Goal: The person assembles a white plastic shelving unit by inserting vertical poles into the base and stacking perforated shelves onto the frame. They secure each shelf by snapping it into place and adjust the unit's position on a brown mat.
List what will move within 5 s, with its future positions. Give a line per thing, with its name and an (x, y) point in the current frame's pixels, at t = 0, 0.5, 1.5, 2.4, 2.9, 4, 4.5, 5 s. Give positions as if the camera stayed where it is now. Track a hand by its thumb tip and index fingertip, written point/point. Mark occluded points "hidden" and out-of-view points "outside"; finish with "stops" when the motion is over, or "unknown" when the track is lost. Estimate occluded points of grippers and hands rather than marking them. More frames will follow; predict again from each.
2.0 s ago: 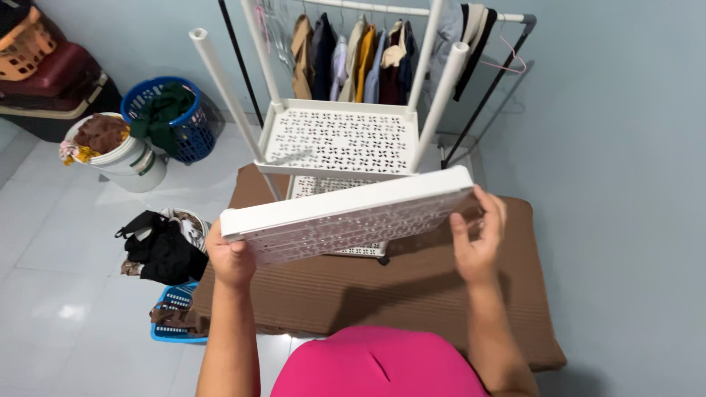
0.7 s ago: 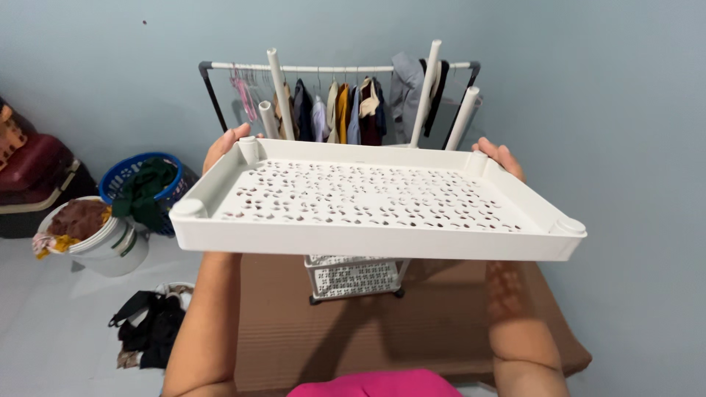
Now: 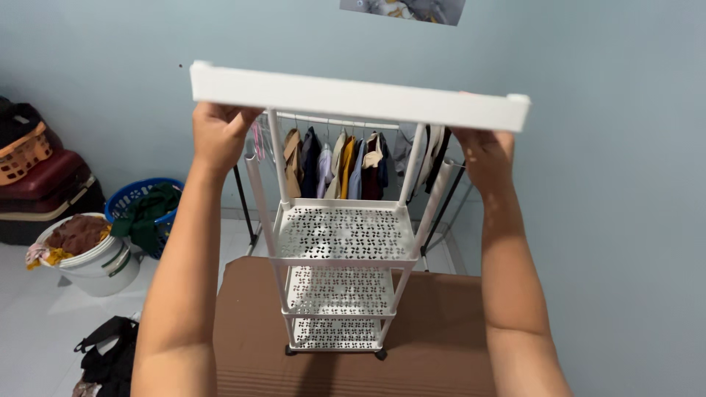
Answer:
white perforated shelf tray: (360, 97) (357, 70) (360, 76) (360, 85) (357, 88) (363, 94) (364, 91) (366, 100)
left hand: (259, 100)/(247, 84) (264, 86)/(254, 66) (271, 84)/(260, 63) (272, 91)/(261, 71) (271, 98)/(264, 86) (274, 111)/(263, 87) (269, 112)/(264, 92) (271, 112)/(264, 93)
right hand: (460, 120)/(462, 103) (445, 106)/(437, 93) (438, 108)/(436, 96) (437, 110)/(432, 102) stops

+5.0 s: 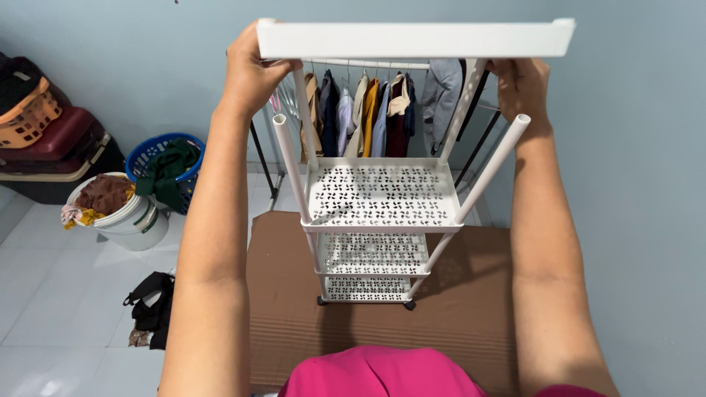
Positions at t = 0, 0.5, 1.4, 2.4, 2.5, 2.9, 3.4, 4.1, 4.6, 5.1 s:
white perforated shelf tray: (410, 40) (407, 28) (403, 36) (401, 57) (395, 61) (388, 69) (380, 73) (446, 95) (405, 94) (412, 73)
left hand: (298, 60)/(289, 37) (280, 49)/(283, 22) (278, 56)/(283, 38) (286, 65)/(283, 30) (280, 62)/(283, 35) (259, 52)/(272, 33) (238, 25)/(243, 39) (300, 84)/(310, 65) (324, 80)/(336, 63) (318, 78)/(331, 66)
right hand: (496, 51)/(491, 40) (494, 47)/(487, 41) (493, 46)/(485, 41) (498, 63)/(493, 57) (493, 64)/(490, 58) (483, 63)/(489, 56) (503, 79)/(508, 61) (336, 158)/(330, 147) (325, 124)/(292, 92) (326, 96)/(300, 61)

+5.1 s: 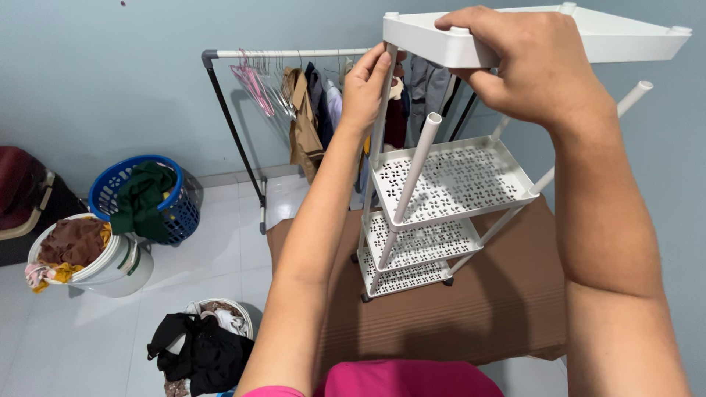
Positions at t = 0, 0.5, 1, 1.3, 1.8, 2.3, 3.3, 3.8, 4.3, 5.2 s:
white perforated shelf tray: (529, 33) (533, 34) (532, 40) (531, 46) (524, 58) (537, 60) (542, 48) (542, 48) (456, 33) (449, 37)
left hand: (387, 54)/(395, 40) (384, 53)/(393, 39) (382, 53)/(380, 29) (385, 51)/(382, 13) (374, 88)/(381, 69) (428, 135)/(428, 112) (425, 136)/(399, 110) (582, 152)/(591, 147) outside outside/(528, 7)
right hand: (467, 63)/(452, 26) (459, 66)/(452, 30) (468, 79)/(438, 44) (460, 100)/(435, 65) (454, 108)/(433, 73) (465, 120)/(457, 87) (527, 130)/(545, 99) (602, 55)/(582, 47) (536, 28)/(529, 6) (541, 24)/(540, 0)

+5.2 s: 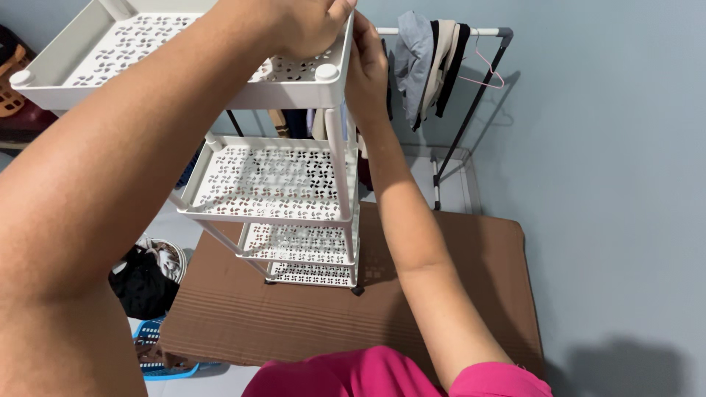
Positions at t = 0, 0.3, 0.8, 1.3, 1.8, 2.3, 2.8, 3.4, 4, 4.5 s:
white perforated shelf tray: (204, 51) (199, 53) (192, 46) (203, 50) (200, 58) (195, 67) (187, 69) (238, 42) (231, 40) (230, 40)
left hand: (346, 3)/(333, 18) (348, 5)/(328, 18) (308, 119)/(338, 63) (320, 111)/(345, 62) (319, 110)/(348, 56) (329, 89)/(341, 70) (334, 91)/(346, 68) (307, 61)/(312, 53) (301, 8)/outside outside
right hand: (347, 39)/(347, 10) (342, 42)/(346, 7) (338, 50)/(350, 2) (344, 41)/(347, 13) (348, 41)/(346, 17) (351, 113)/(326, 115) (347, 124)/(358, 81) (385, 52)/(387, 31) (366, 30)/outside (363, 31)/outside

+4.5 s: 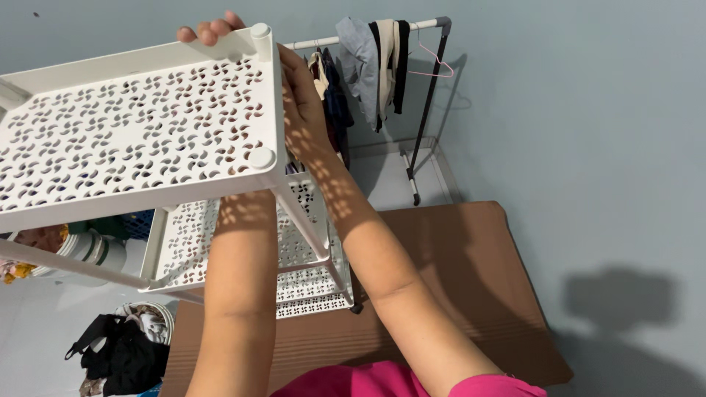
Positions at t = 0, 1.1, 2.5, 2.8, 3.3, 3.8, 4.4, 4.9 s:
white perforated shelf tray: (130, 127) (135, 145) (71, 212) (66, 219) (79, 214) (30, 223) (72, 162) (213, 163)
left hand: (170, 60)/(184, 26) (197, 45)/(211, 15) outside outside outside (146, 237)/(126, 213) (276, 161)/(270, 148) (318, 147)/(298, 143)
right hand: (278, 87)/(272, 49) (264, 83)/(271, 59) (233, 176)/(277, 181) (246, 179)/(295, 183) (263, 179)/(302, 184) (293, 184)/(301, 156) (271, 199)/(274, 164) (274, 195)/(279, 160)

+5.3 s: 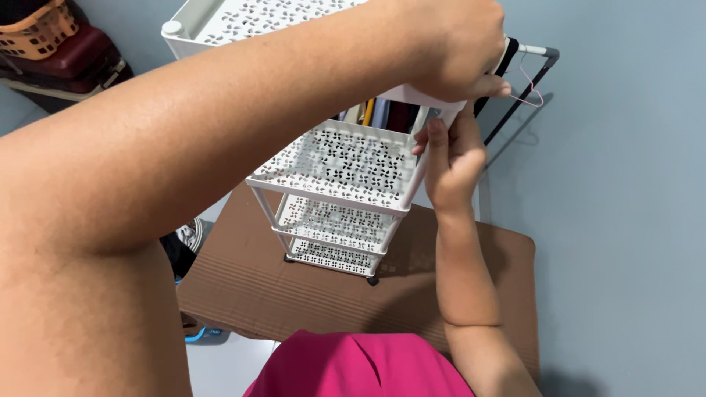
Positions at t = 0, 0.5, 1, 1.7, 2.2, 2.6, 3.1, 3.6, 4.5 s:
white perforated shelf tray: (298, 17) (308, 32) (301, 39) (297, 60) (322, 64) (358, 84) (391, 95) (436, 131) hidden
white wheeled shelving unit: (335, 187) (335, 187) (335, 187) (335, 187) (333, 205) (352, 225) (367, 224) (395, 227) (396, 223)
left hand: (498, 86)/(448, 77) (476, 67)/(450, 69) (438, 57)/(411, 62) (247, 84)/(234, 61) (204, 127)/(216, 114) (232, 157)/(245, 143) (262, 180)/(279, 184) (307, 181)/(319, 188) (306, 184)/(320, 190)
right hand: (435, 119)/(449, 86) (428, 119)/(436, 90) (423, 126)/(450, 87) (423, 121)/(441, 93) (441, 156)/(440, 143) (473, 194)/(468, 184) (468, 223)/(460, 223) (520, 230)/(505, 230) (522, 230)/(507, 228)

